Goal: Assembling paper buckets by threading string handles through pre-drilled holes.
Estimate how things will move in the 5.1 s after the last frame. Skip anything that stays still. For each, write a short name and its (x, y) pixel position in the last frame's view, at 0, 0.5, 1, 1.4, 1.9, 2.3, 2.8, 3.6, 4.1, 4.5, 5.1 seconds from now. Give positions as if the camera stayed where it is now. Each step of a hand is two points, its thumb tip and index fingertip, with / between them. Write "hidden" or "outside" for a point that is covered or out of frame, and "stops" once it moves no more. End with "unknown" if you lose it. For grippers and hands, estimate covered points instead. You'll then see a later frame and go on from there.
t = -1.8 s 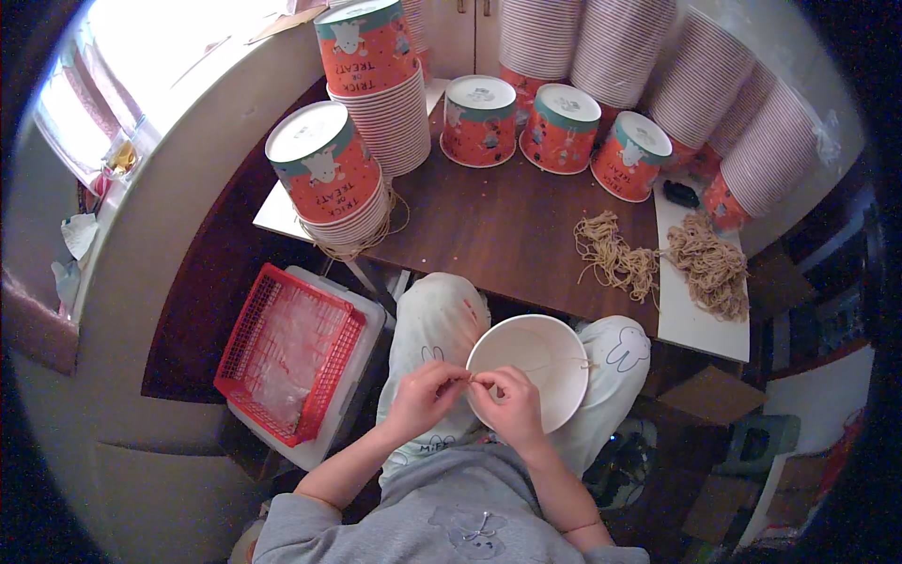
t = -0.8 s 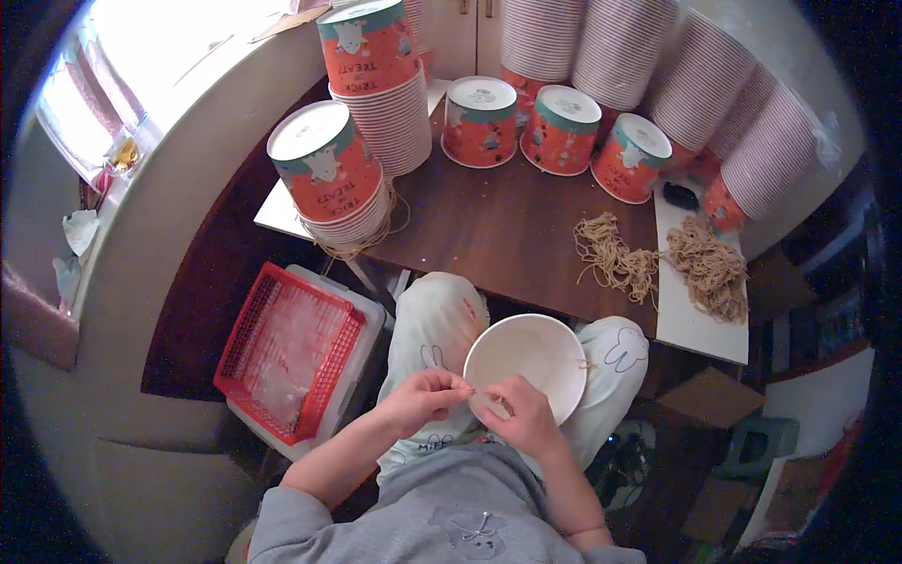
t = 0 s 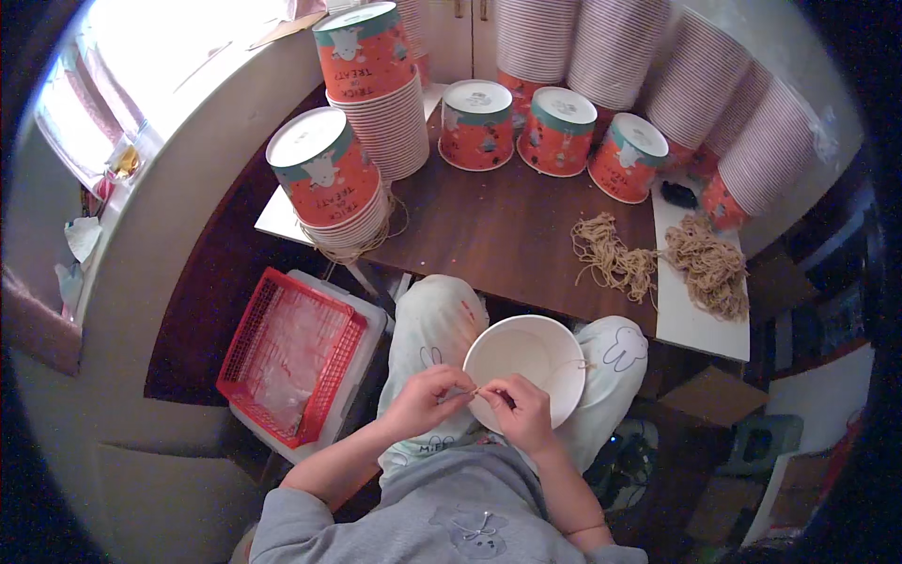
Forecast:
orange Halloween paper bucket: (524, 369) (524, 369) (524, 369) (524, 369) (523, 371) (524, 370) (523, 371) (521, 375) (517, 386) stops
tan twine handle: (478, 391) (471, 391) (474, 398) (479, 412) (481, 426) (479, 425) (481, 425) (482, 437) (469, 461) stops
left hand: (466, 398)/(474, 388) (460, 400)/(463, 388) (462, 409)/(463, 390) (470, 418)/(467, 412) (466, 432)/(469, 423) (467, 430)/(469, 422) (470, 427)/(471, 422) (453, 434)/(462, 426) (453, 463)/(457, 461) stops
right hand: (486, 394)/(487, 387) (476, 396)/(479, 388) (483, 398)/(486, 393) (483, 412)/(488, 410) (489, 431)/(494, 424) (487, 435)/(489, 427) (487, 429)/(490, 425) (484, 453)/(491, 447) (478, 471)/(481, 467) (473, 473)/(478, 471) (473, 473)/(478, 475)

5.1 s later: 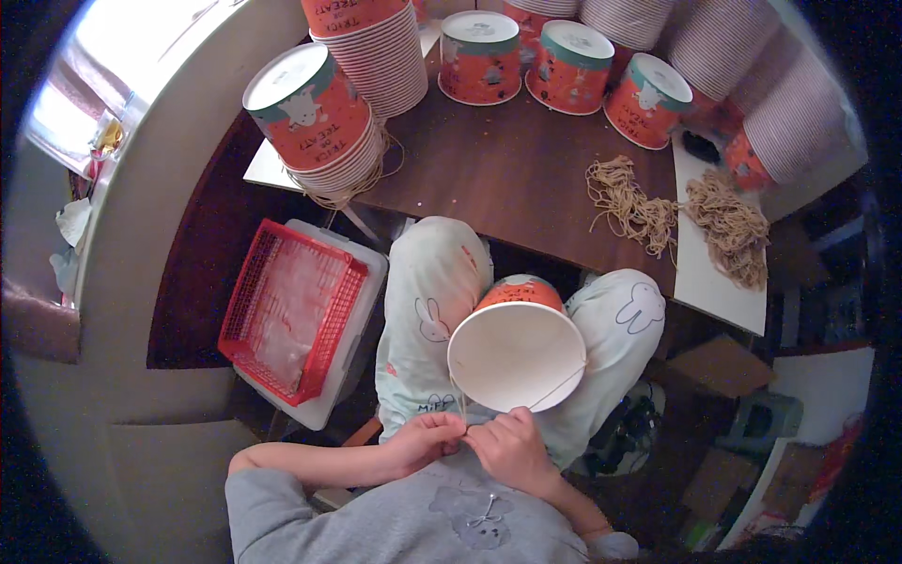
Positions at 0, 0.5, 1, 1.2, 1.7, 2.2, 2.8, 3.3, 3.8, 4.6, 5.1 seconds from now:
orange Halloween paper bucket: (517, 348) (514, 346) (508, 346) (510, 347) (508, 345) (508, 346) (507, 347) (490, 375) (225, 46) (271, 74) (305, 108)
tan twine handle: (467, 429) (464, 431) (459, 440) (444, 429) (434, 433) (432, 440) (444, 431) (436, 463) (304, 138) (370, 127) (373, 176)
left hand: (459, 424)/(461, 428) (461, 431)/(463, 435) (445, 401)/(445, 402) (445, 401)/(448, 405) (438, 404)/(444, 409) (445, 383)/(446, 389) (437, 387)/(439, 388) (456, 341)/(454, 328) (223, 114)/(220, 124) (279, 151)/(275, 148) (317, 191)/(314, 184)
right hand: (473, 438)/(478, 440) (476, 442)/(478, 443) (475, 470)/(480, 462) (440, 460)/(447, 451) (431, 452)/(447, 452) (428, 472)/(440, 467) (441, 477)/(451, 470) (465, 478)/(473, 468) (344, 156)/(344, 148) (378, 163)/(380, 158) (391, 193)/(394, 184)

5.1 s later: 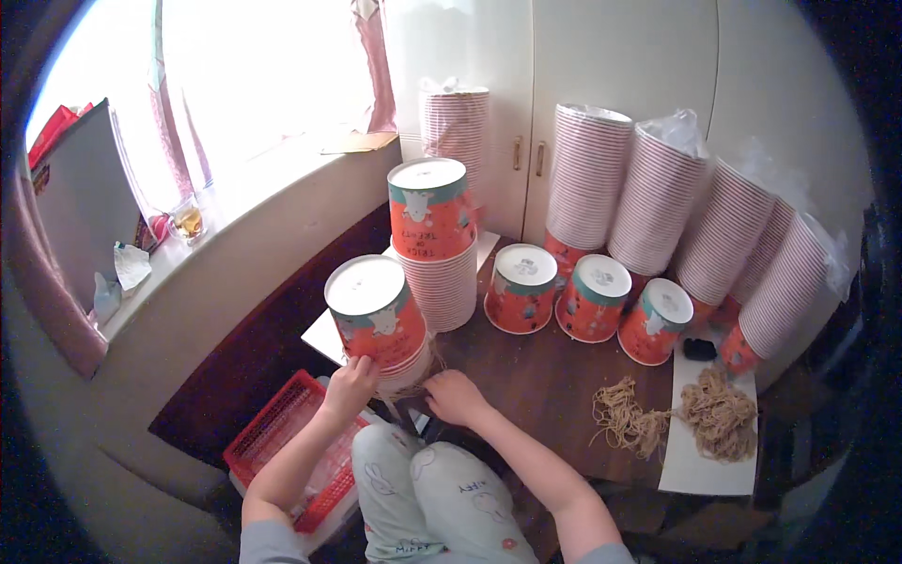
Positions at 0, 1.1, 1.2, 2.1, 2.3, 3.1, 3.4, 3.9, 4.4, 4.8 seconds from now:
orange Halloween paper bucket: (521, 289) (477, 411) (475, 422) (411, 532) (410, 530) (521, 531) (542, 451) (537, 477) stops
tan twine handle: hidden hidden hidden hidden (598, 424) (751, 282) (742, 357) (509, 511) (501, 517) (499, 517)
left hand: (370, 380)/(370, 374) (400, 432)/(385, 384) (396, 437)/(383, 387) (384, 503)/(401, 491) (374, 503)/(391, 493) (458, 538)/(474, 497) (490, 482)/(491, 433) (492, 509)/(479, 482) (490, 513)/(483, 499) (489, 513)/(485, 501)
right hand: (430, 396)/(434, 388) (539, 348)/(534, 355) (533, 359)/(528, 367) (598, 439)/(595, 433) (599, 430)/(599, 429) (787, 191)/(780, 192) (771, 302)/(766, 295) (516, 514)/(517, 506) (514, 521)/(512, 516) (510, 521)/(511, 516)

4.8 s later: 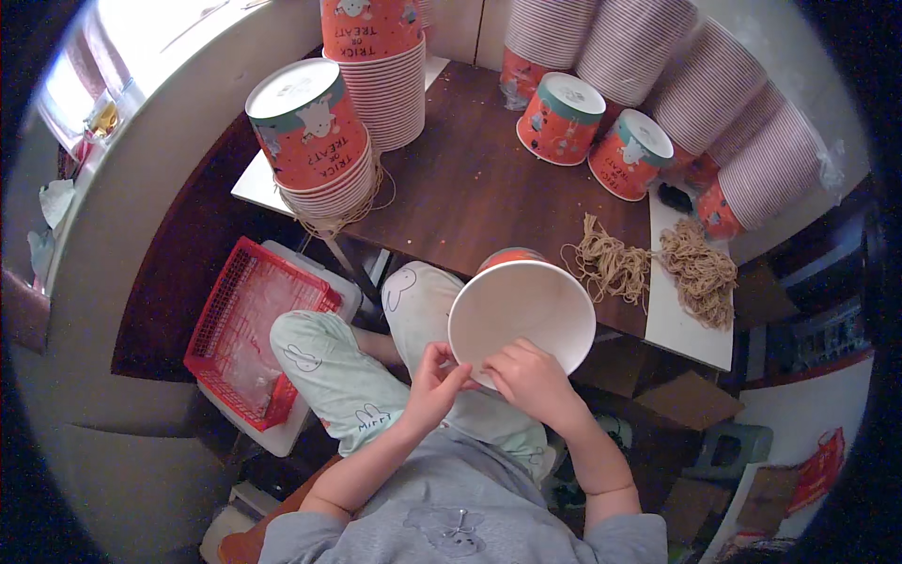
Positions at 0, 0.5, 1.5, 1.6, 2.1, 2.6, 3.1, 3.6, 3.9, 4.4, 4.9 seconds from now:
orange Halloween paper bucket: (521, 320) (522, 318) (567, 259) stops
tan twine handle: (479, 369) (476, 369) (513, 298) (514, 279) (507, 253) (576, 245) (549, 237) (550, 244) (547, 242) (547, 243) (548, 250)
left hand: (467, 365)/(459, 349) (467, 367)/(461, 350) (504, 304)/(500, 300) (497, 282)/(495, 280) (490, 173)/(492, 183) (543, 246)/(544, 244) (542, 235)/(538, 248) (538, 241)/(532, 249) (539, 240)/(527, 252) (537, 242)/(536, 256) (532, 235)/(533, 252)
right hand: (492, 374)/(493, 367) (490, 375)/(493, 369) (528, 300)/(526, 292) (536, 290)/(536, 276) (560, 263)/(558, 244) (579, 233)/(561, 226) (546, 250)/(552, 231) (553, 239)/(561, 234) (556, 242)/(564, 237) (558, 240)/(566, 236) (561, 253)/(568, 250)

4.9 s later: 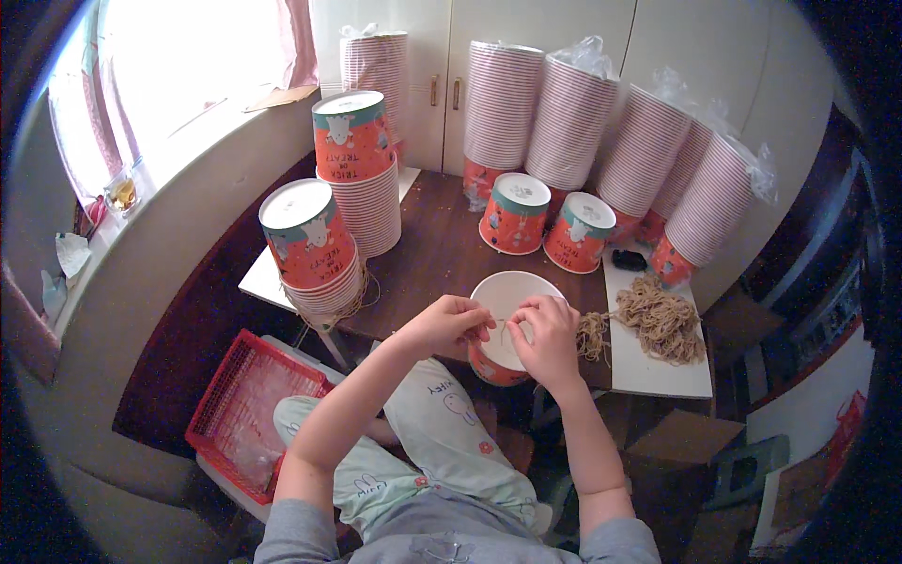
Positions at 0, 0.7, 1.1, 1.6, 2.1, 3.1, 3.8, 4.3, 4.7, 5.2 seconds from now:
tan twine handle: (502, 324) (501, 324) (487, 348) (484, 330) stops
left hand: (487, 315)/(490, 328) (487, 311)/(491, 321) (486, 323)/(484, 326) (484, 330)/(477, 323) (476, 313)/(473, 316) (476, 352)/(474, 338) (465, 334)/(468, 322) (471, 341)/(480, 328) (471, 334)/(472, 323) (475, 335)/(478, 336)
right hand: (512, 326)/(518, 322) (516, 325)/(521, 322) (490, 370)/(496, 366) (487, 344)/(488, 333) (486, 345)/(487, 337) (487, 341)/(491, 336) (487, 340)/(492, 336) (489, 337)/(492, 331) stops

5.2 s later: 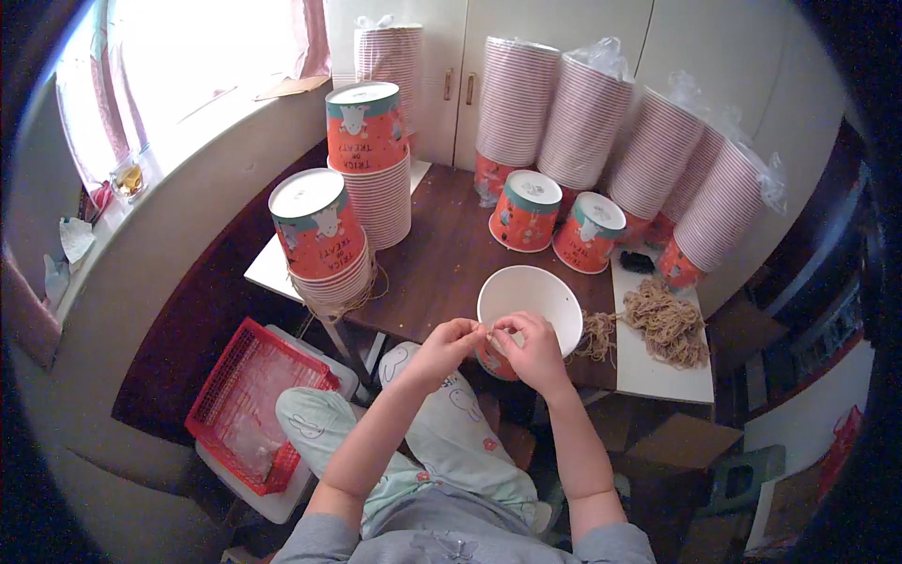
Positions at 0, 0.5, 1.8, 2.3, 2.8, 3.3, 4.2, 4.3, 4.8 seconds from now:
tan twine handle: (489, 331) (490, 331) (494, 330) (489, 327) (500, 331) (499, 327) (491, 331) (488, 335) (460, 406)
left hand: (484, 331)/(487, 332) (484, 326)/(490, 331) (491, 338)/(498, 327) (478, 315)/(481, 310) (492, 338)/(491, 327) (492, 327)/(494, 325) (481, 344)/(483, 327) (481, 347)/(484, 329) (448, 392)/(456, 395)
right hand: (501, 332)/(502, 323) (496, 331)/(490, 302) (500, 324)/(504, 322) (503, 330)/(507, 326) (507, 325)/(509, 322) (507, 326)/(509, 323) (506, 331)/(508, 320) (501, 338)/(503, 327) (460, 425)/(461, 419)

